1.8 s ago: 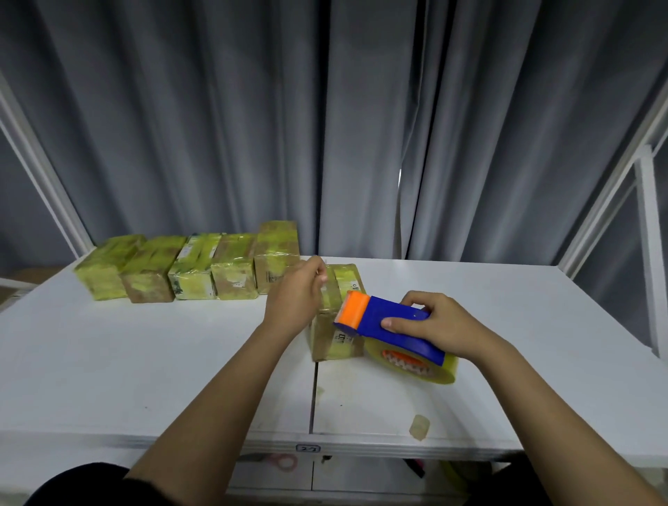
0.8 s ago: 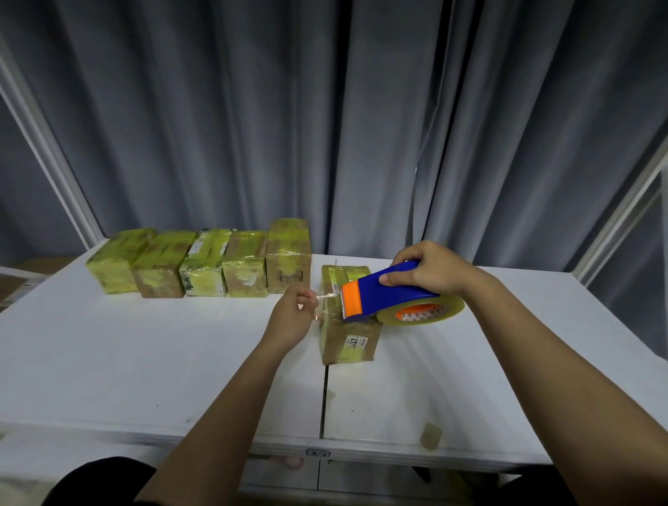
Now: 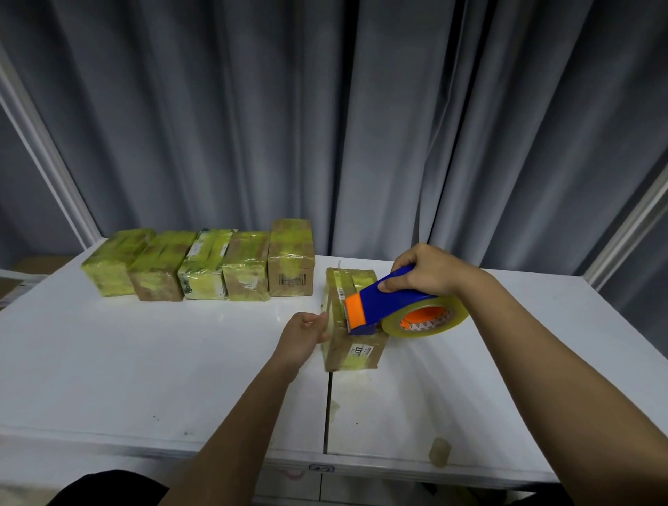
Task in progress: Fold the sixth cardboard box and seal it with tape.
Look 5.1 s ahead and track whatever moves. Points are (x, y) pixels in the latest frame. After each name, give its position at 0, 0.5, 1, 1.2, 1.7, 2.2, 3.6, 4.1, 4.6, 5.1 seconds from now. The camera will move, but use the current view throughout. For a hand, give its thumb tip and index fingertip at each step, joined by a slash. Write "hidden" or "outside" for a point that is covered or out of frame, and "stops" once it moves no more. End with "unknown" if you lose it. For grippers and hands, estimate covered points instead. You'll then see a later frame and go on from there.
small cardboard box with yellow tape: (352, 319) (352, 320) (354, 319) (356, 320) (356, 317) (348, 315) (372, 317) (364, 322) (366, 322) (363, 316)
blue and orange tape dispenser: (405, 304) (400, 304) (401, 306) (403, 307) (405, 305) (391, 310) (406, 359) (424, 378) (420, 377) (409, 367)
left hand: (325, 310)/(324, 319) (329, 316)/(318, 325) (343, 307)/(326, 294) (352, 313)/(330, 297) (355, 325)/(344, 289) (336, 321)/(346, 290) (366, 366)/(349, 314) (365, 358)/(339, 314) (364, 355)/(353, 304) (360, 346)/(351, 291)
right hand: (377, 284)/(387, 278) (371, 286)/(383, 280) (370, 286)/(382, 279) (373, 288)/(386, 280) (386, 288)/(383, 272) (396, 311)/(379, 264) (422, 387)/(424, 320) (435, 407)/(436, 340) (434, 403)/(427, 344) (399, 384)/(415, 339)

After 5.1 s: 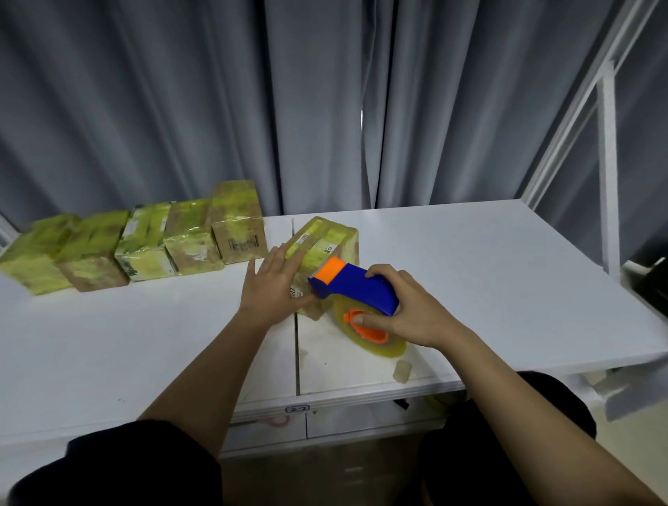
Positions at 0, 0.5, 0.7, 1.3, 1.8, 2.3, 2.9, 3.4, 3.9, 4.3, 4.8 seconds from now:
small cardboard box with yellow tape: (318, 265) (320, 265) (321, 266) (325, 268) (315, 264) (317, 262) (323, 263) (323, 263) (304, 272) stops
blue and orange tape dispenser: (361, 300) (362, 307) (361, 307) (393, 324) (402, 307) (411, 292) (413, 303) (419, 306) (401, 283) (388, 282) (383, 279)
left hand: (318, 293)/(301, 242) (309, 258)/(307, 249) (317, 261)/(301, 255) (318, 264)/(297, 253) (309, 263)/(290, 266) (315, 257)/(300, 257) (325, 261)/(313, 236) (326, 261)/(312, 239) (328, 262)/(306, 245) (325, 262)/(321, 240) (328, 265)/(323, 242)
right hand: (353, 317)/(364, 275) (363, 323)/(357, 276) (356, 328)/(353, 275) (373, 334)/(371, 280) (394, 303)/(390, 257) (392, 272)/(399, 277) (395, 280)/(397, 285) (391, 289)/(402, 292) (379, 279)/(389, 269) (365, 273)/(374, 258) (357, 269)/(371, 256)

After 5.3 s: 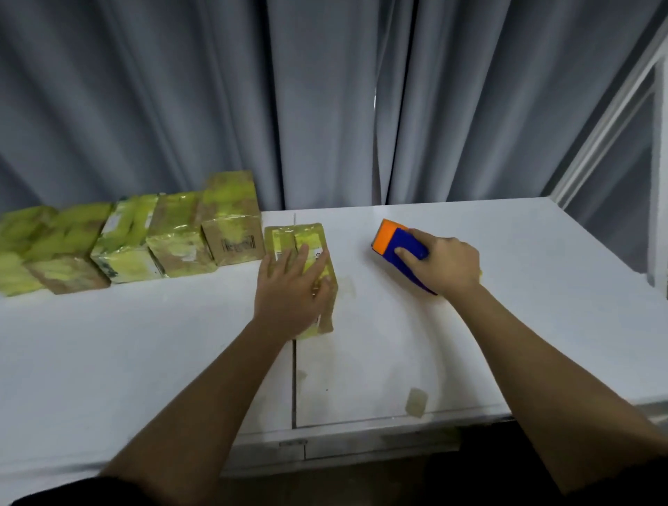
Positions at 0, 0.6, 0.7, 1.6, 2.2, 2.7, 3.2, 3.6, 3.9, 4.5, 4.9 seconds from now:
small cardboard box with yellow tape: (301, 280) (302, 282) (302, 284) (301, 284) (303, 284) (302, 284) (300, 284) (287, 283) (286, 287) (286, 282) (286, 281)
blue and orange tape dispenser: (415, 258) (411, 294) (411, 295) (417, 301) stops
left hand: (323, 284)/(319, 270) (327, 278)/(324, 255) (324, 276)/(324, 247) (321, 277)/(324, 247) (323, 278)/(325, 249) (317, 274)/(326, 247) (287, 273)/(302, 239) (276, 302)/(231, 289) (295, 326)/(251, 291) (279, 305)/(247, 274) (264, 325)/(236, 282)
right hand: (404, 241)/(413, 222) (392, 308)/(395, 284) (392, 304)/(395, 283) (365, 271)/(380, 242) (349, 309)/(349, 280) (335, 306)/(345, 297) (324, 268)/(309, 251) (315, 274)/(293, 265) (313, 274)/(294, 264) (299, 277)/(289, 260) (278, 295)/(299, 266)

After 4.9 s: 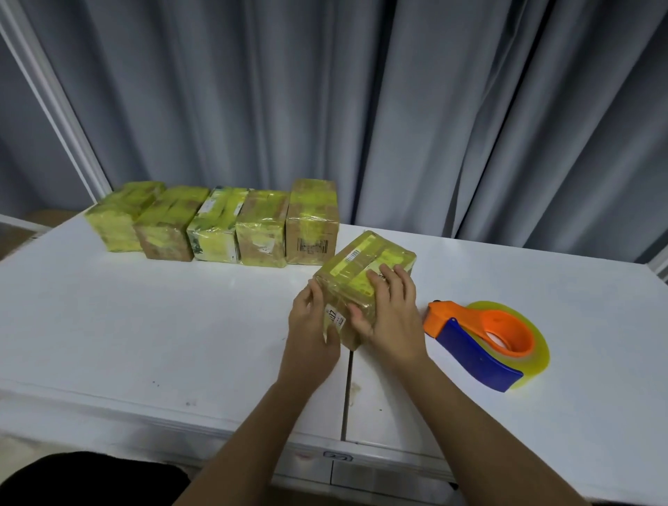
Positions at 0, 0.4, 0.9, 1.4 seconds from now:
left hand: (331, 325)/(313, 278) (309, 301)/(315, 285) (307, 287)/(314, 279) (322, 293)/(329, 282)
right hand: (351, 299)/(373, 276) (350, 309)/(369, 267) (344, 308)/(366, 265) (366, 305)/(385, 267)

